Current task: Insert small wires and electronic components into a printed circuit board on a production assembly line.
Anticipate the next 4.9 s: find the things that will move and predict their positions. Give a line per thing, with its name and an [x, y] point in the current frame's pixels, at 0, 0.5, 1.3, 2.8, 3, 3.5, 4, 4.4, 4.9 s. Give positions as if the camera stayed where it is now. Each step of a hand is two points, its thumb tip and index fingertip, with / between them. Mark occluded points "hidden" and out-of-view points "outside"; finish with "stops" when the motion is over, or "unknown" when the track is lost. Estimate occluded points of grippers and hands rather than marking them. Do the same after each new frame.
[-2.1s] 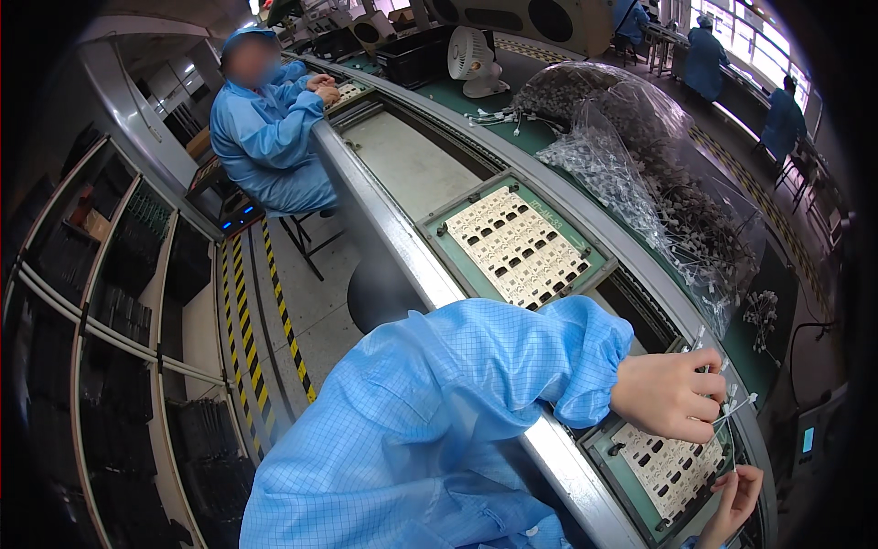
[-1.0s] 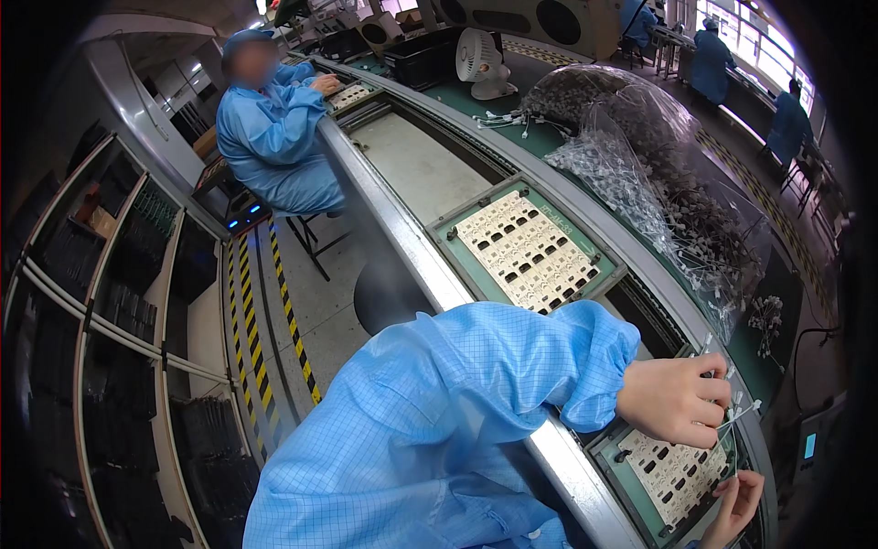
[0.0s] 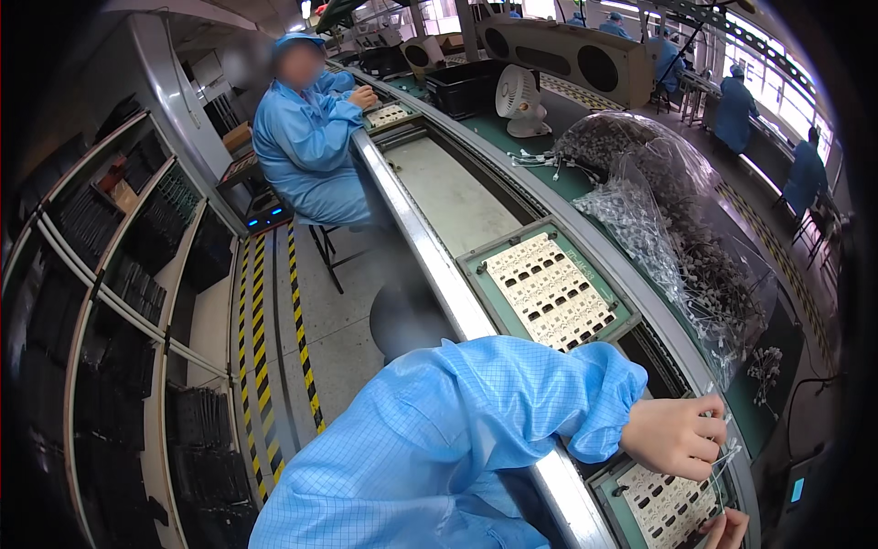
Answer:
white wire with connector: [724, 460] [723, 462] [724, 465] [675, 452] stops
left hand: [695, 470]/[691, 465] [689, 472]/[687, 465] [687, 474]/[686, 467] [629, 460]/[635, 462] [630, 459]/[636, 461] [631, 463]/[637, 463] [629, 464]/[638, 465] [627, 468]/[638, 468] [732, 365]/[738, 355]
right hand: [719, 520]/[721, 514] [717, 521]/[721, 515] [716, 522]/[718, 518] [710, 515]/[717, 509] [711, 513]/[716, 512] [712, 511]/[716, 511] [709, 511]/[715, 506] [708, 511]/[713, 508] [694, 498]/[698, 501]

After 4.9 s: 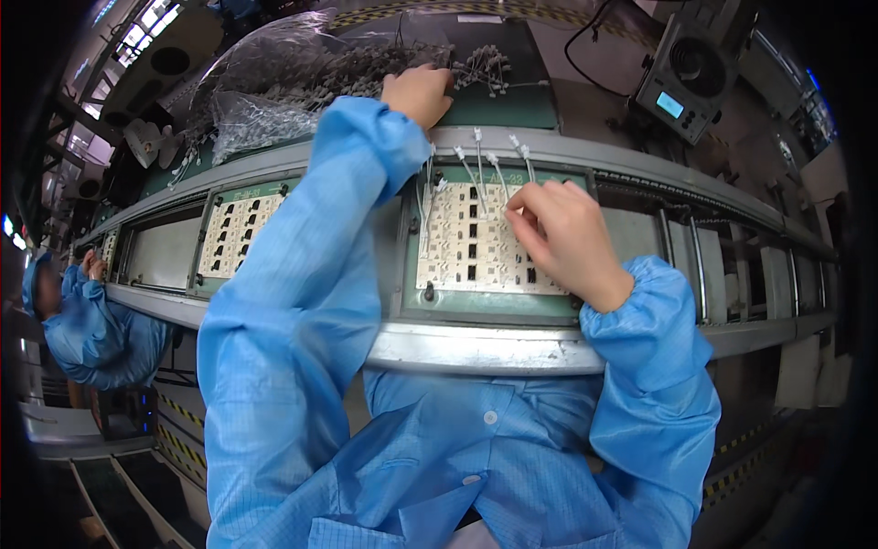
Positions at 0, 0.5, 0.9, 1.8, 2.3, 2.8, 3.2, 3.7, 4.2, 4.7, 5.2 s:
white wire with connector: [502, 183] [498, 194] [499, 187] [516, 187] [517, 187] [520, 187] [508, 193] [518, 193] [510, 193] [501, 194] [493, 194]
white wire with connector: hidden hidden hidden [402, 177] [404, 177] [407, 180] [404, 173] [414, 178] [321, 328] [369, 257] [421, 188]
left hand: [443, 100]/[443, 89] [448, 55]/[445, 52] [416, 110]/[425, 98] [406, 207]/[406, 198] [408, 211]/[409, 204] [409, 213]/[409, 206] [405, 222]/[406, 214] [425, 231]/[422, 225] [335, 319]/[328, 313] [409, 269]/[408, 267] [406, 190]/[410, 184]
right hand: [513, 214]/[521, 212] [494, 237]/[500, 235] [494, 236]/[498, 236] [506, 235]/[506, 233] [515, 235]/[508, 230] [519, 233]/[510, 229] [511, 242]/[503, 238] [537, 242]/[517, 236] [558, 237]/[532, 230] [577, 205]/[558, 198] [548, 111]/[538, 89]

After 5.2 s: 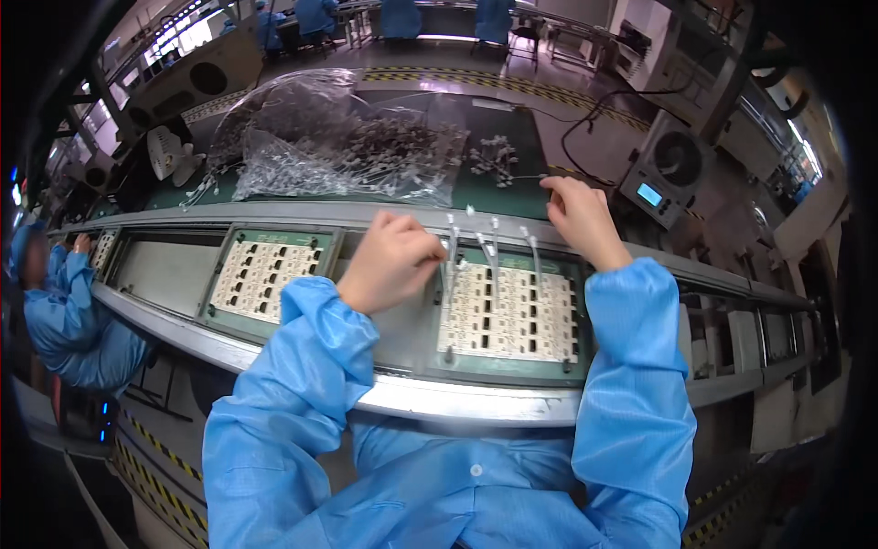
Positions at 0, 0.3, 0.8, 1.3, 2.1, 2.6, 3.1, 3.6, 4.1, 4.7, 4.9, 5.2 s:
white wire with connector: [444, 264] [452, 254] [464, 237] [460, 260] [453, 297] [456, 294] hidden hidden hidden [463, 311] stops
white wire with connector: [523, 178] [529, 170] [539, 158] [601, 220] [586, 250] [578, 238] [566, 248] [582, 258] [608, 235] [557, 263] [552, 278] [551, 281]
white wire with connector: hidden hidden hidden hidden hidden hidden hidden hidden hidden [495, 175] [494, 181] [507, 211]
left hand: [431, 264]/[437, 259] [459, 263]/[462, 257] [459, 250]/[454, 247] [454, 302]/[457, 295] [441, 338]/[445, 333] [435, 360]/[457, 345] [465, 179]/[466, 166] [466, 152]/[465, 145] [470, 149]/[462, 141] [474, 172]/[479, 170] [467, 164]/[471, 159] [486, 192]/[485, 185]
right hand: [551, 207]/[545, 186] [519, 183]/[518, 170] [564, 180]/[559, 170] [625, 258]/[611, 238] [619, 252]/[604, 239] [607, 265]/[601, 258] [599, 260]/[594, 257] [600, 275]/[599, 274] [622, 255]/[621, 257] [573, 291]/[573, 284] [564, 309]/[565, 304] [563, 316]/[565, 311]

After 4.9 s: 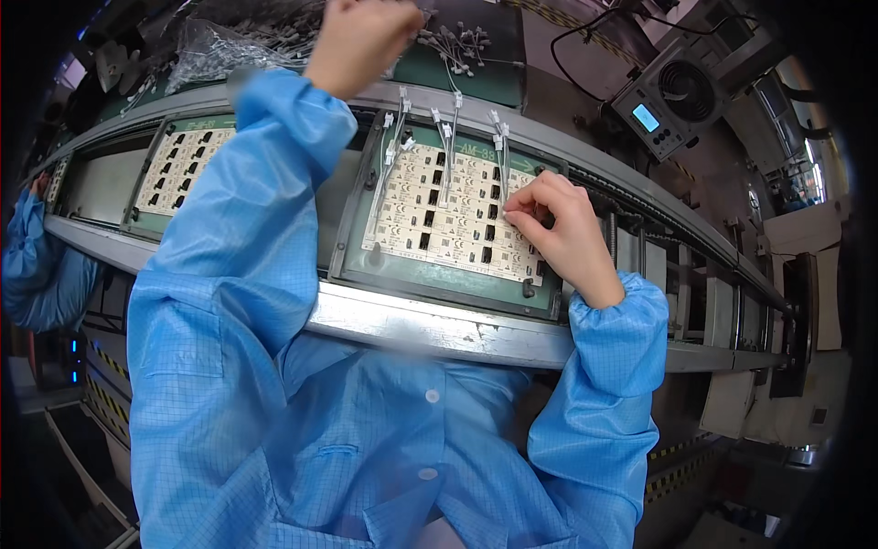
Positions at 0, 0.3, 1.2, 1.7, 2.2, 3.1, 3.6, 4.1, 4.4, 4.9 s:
white wire with connector: [439, 48] [433, 68] [445, 109] [447, 88] [460, 95] [461, 102] [462, 105] hidden hidden hidden
white wire with connector: hidden hidden hidden [496, 60] [526, 15] [539, 79] [540, 114] [533, 136] stops
left hand: [405, 27]/[410, 21] [405, 43]/[406, 34] [412, 138]/[420, 123] [452, 138]/[441, 134] [465, 143]/[455, 137] [480, 160]/[479, 151] [477, 170]/[475, 158] [474, 177]/[474, 169] stops
right hand: [514, 212]/[517, 207] [512, 221]/[515, 216] [509, 137]/[503, 126] [514, 66]/[522, 60] [542, 5]/[544, 4] [576, 98]/[570, 96] [579, 134]/[574, 134] [569, 145]/[564, 144] stops

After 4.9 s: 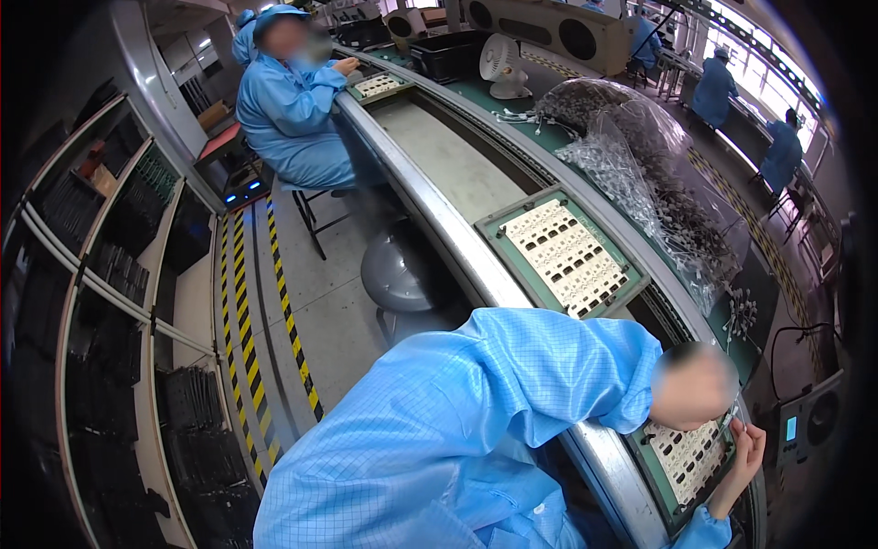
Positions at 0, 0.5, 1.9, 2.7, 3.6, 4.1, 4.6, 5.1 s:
white wire with connector: [734, 413] [730, 431] [751, 437] [704, 448] hidden hidden [700, 459] [700, 459]
white wire with connector: hidden hidden hidden [718, 331] [692, 432] [687, 429] [687, 435] [695, 431]
white wire with connector: hidden hidden hidden hidden hidden [744, 326] [749, 422] [721, 470]
left hand: [700, 422]/[704, 417] [698, 417]/[704, 410] [664, 440]/[669, 441] [718, 327]/[719, 321] [660, 458]/[670, 454] [655, 461]/[661, 460] stops
right hand: [745, 433]/[744, 430] [735, 457]/[735, 455] [738, 464]/[740, 457] [692, 481]/[695, 478] [722, 411]/[724, 410] [747, 355]/[750, 355] [766, 434]/[766, 429] [719, 494]/[723, 489]

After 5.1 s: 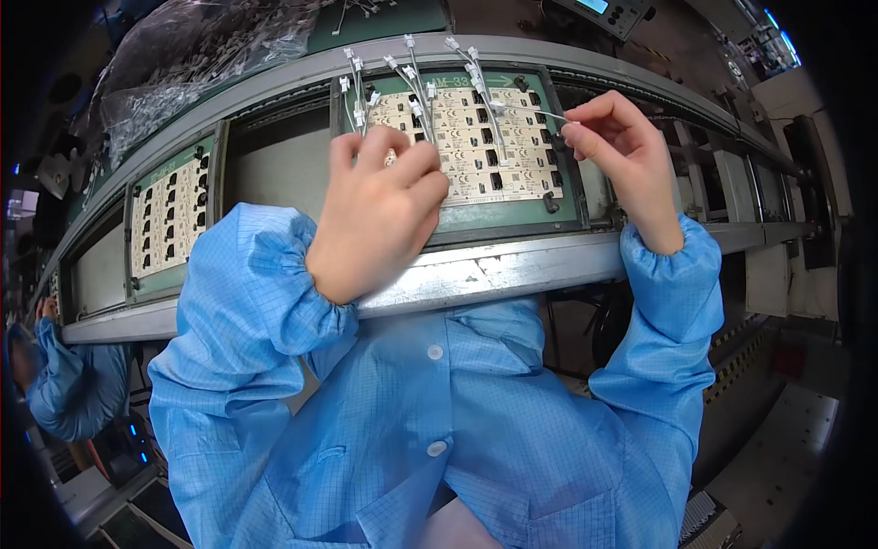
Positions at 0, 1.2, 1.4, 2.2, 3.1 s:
white wire with connector: [531, 111] [509, 138] [510, 140] hidden hidden
left hand: [429, 204]/[431, 197] [440, 208]/[441, 197] [440, 212]/[441, 198] [484, 190]/[478, 178] [487, 171]/[479, 156]
right hand: [571, 131]/[569, 121] [534, 183]/[538, 179] [533, 188]/[535, 185] [566, 183]/[547, 166] [514, 55]/[490, 43]

